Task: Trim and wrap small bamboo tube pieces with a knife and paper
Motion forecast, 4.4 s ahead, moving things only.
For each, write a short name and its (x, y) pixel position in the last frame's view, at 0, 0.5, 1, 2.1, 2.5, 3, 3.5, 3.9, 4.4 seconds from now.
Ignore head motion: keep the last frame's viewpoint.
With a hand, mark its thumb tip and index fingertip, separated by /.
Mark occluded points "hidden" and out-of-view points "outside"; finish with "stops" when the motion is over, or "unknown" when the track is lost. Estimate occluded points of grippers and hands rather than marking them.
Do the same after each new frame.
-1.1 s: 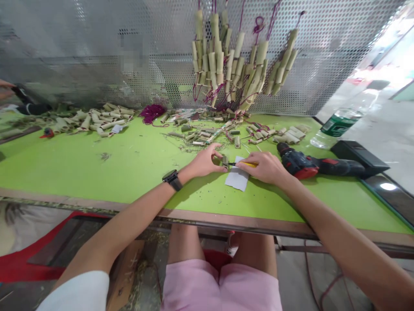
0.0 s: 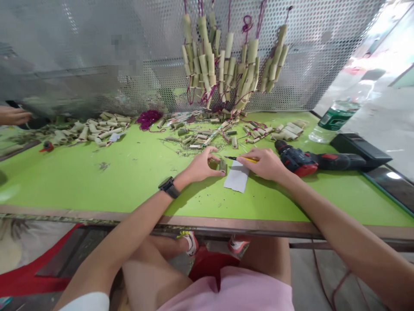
yellow utility knife: (243, 159) (240, 166) (243, 168) (243, 165) (244, 166) (244, 166) (245, 166) (246, 162) (246, 163)
left hand: (226, 175)/(219, 153) (224, 174)/(221, 163) (225, 176)/(215, 149) (226, 172)/(218, 149) (226, 171)/(223, 161) stops
right hand: (237, 158)/(238, 160) (234, 164)/(236, 168) (234, 168)/(234, 171) (236, 166)/(236, 168) (237, 166)/(236, 168) (237, 166)/(236, 169) (237, 166)/(237, 168) (240, 162)/(239, 164) (240, 163)/(241, 165)

